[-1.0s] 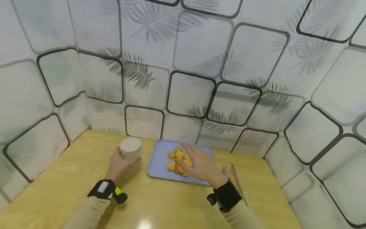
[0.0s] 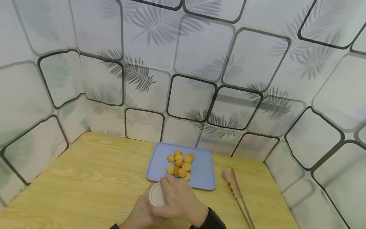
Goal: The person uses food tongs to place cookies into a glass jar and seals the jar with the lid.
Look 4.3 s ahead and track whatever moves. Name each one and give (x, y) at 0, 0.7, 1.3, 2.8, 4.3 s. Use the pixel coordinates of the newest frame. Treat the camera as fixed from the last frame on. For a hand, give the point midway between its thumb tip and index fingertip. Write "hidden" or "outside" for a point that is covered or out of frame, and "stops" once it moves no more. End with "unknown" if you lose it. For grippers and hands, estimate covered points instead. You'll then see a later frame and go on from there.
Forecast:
white round jar lid: (159, 195) (162, 199) (161, 197) (193, 208) (193, 208)
pink food tongs: (237, 196) (237, 196) (237, 196) (235, 192) (188, 196)
golden flower-shaped cookie: (182, 172) (182, 172) (182, 172) (182, 172) (160, 191)
right hand: (157, 198) (155, 200) (162, 197) (235, 196) (200, 199)

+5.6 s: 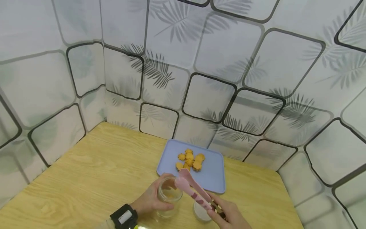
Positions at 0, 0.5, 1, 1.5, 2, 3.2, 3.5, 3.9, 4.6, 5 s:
pink food tongs: (199, 194) (210, 178) (211, 176) (196, 197) (209, 179) (199, 190) (202, 180) (204, 179) (193, 195) (198, 177)
golden flower-shaped cookie: (197, 165) (197, 165) (200, 161) (172, 185) hidden hidden hidden hidden hidden hidden
golden flower-shaped cookie: (186, 167) (186, 167) (186, 167) (186, 167) (186, 167) (186, 167) (186, 167) (191, 167) (171, 188) hidden
right hand: (207, 197) (214, 182) (216, 181) (204, 203) (214, 183) (204, 193) (206, 184) (207, 182) (200, 199) (202, 183)

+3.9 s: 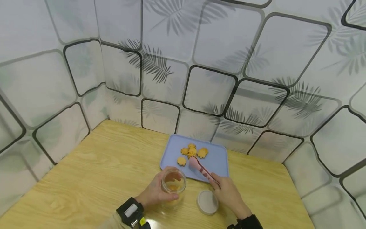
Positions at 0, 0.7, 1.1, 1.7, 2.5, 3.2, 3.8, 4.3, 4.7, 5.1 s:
pink food tongs: (206, 174) (195, 189) (200, 172) (198, 171) (195, 188) (206, 170) (207, 173) (208, 181) (200, 188) (198, 190)
golden flower-shaped cookie: (193, 162) (172, 183) hidden hidden hidden hidden hidden hidden hidden hidden
golden flower-shaped cookie: (181, 162) (181, 162) (181, 162) (185, 160) (175, 175) hidden hidden hidden hidden hidden
golden flower-shaped cookie: (192, 156) (192, 156) (192, 156) (192, 156) (192, 156) (192, 156) (190, 161) (184, 164) (174, 175) (171, 180)
right hand: (209, 177) (202, 193) (205, 177) (202, 173) (200, 192) (212, 173) (211, 175) (211, 187) (208, 194) (205, 196)

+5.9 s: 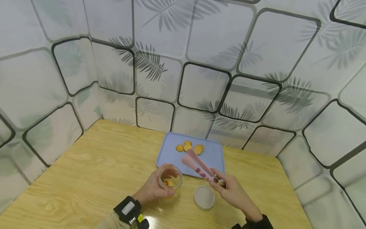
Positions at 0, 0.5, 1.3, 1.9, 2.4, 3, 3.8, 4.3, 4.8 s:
pink food tongs: (203, 170) (208, 159) (206, 165) (207, 175) (201, 182) (199, 183) (196, 182) (212, 154) (208, 154)
golden flower-shaped cookie: (198, 149) (198, 149) (193, 153) (189, 159) (178, 167) (174, 170) hidden hidden hidden
right hand: (208, 175) (212, 163) (213, 168) (212, 179) (206, 187) (204, 188) (203, 187) (216, 161) (211, 158)

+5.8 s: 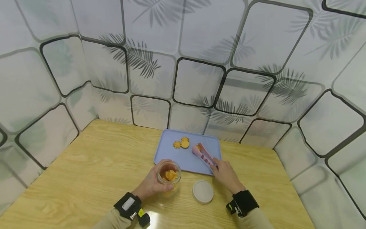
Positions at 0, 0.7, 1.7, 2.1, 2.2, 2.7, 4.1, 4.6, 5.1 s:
pink food tongs: (206, 159) (201, 177) (193, 178) (191, 179) (191, 179) (192, 176) (196, 155) (197, 167) (191, 179)
golden flower-shaped cookie: (198, 148) (180, 161) (171, 169) (171, 171) (171, 171) (168, 175) hidden hidden hidden
golden flower-shaped cookie: (185, 144) (185, 144) (185, 144) (185, 144) (185, 144) (185, 144) (185, 144) (178, 153) (170, 168)
right hand: (211, 165) (207, 182) (201, 184) (199, 185) (199, 185) (200, 181) (201, 161) (205, 173) (200, 184)

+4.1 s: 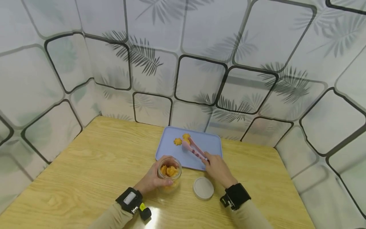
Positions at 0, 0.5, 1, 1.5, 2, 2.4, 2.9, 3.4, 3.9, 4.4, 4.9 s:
pink food tongs: (197, 152) (198, 164) (192, 176) (189, 178) (196, 172) (192, 150) (188, 148) (188, 147) (180, 143) (188, 151) (197, 159)
golden flower-shaped cookie: (186, 142) (179, 150) (171, 164) (167, 169) (169, 174) stops
golden flower-shaped cookie: (178, 141) (178, 141) (178, 141) (178, 141) (178, 141) (178, 141) (176, 141) (169, 140) (168, 138) (172, 147) (178, 155)
right hand: (202, 158) (206, 170) (201, 181) (199, 183) (204, 175) (197, 158) (191, 152) (192, 153) (185, 147) (193, 156) (202, 161)

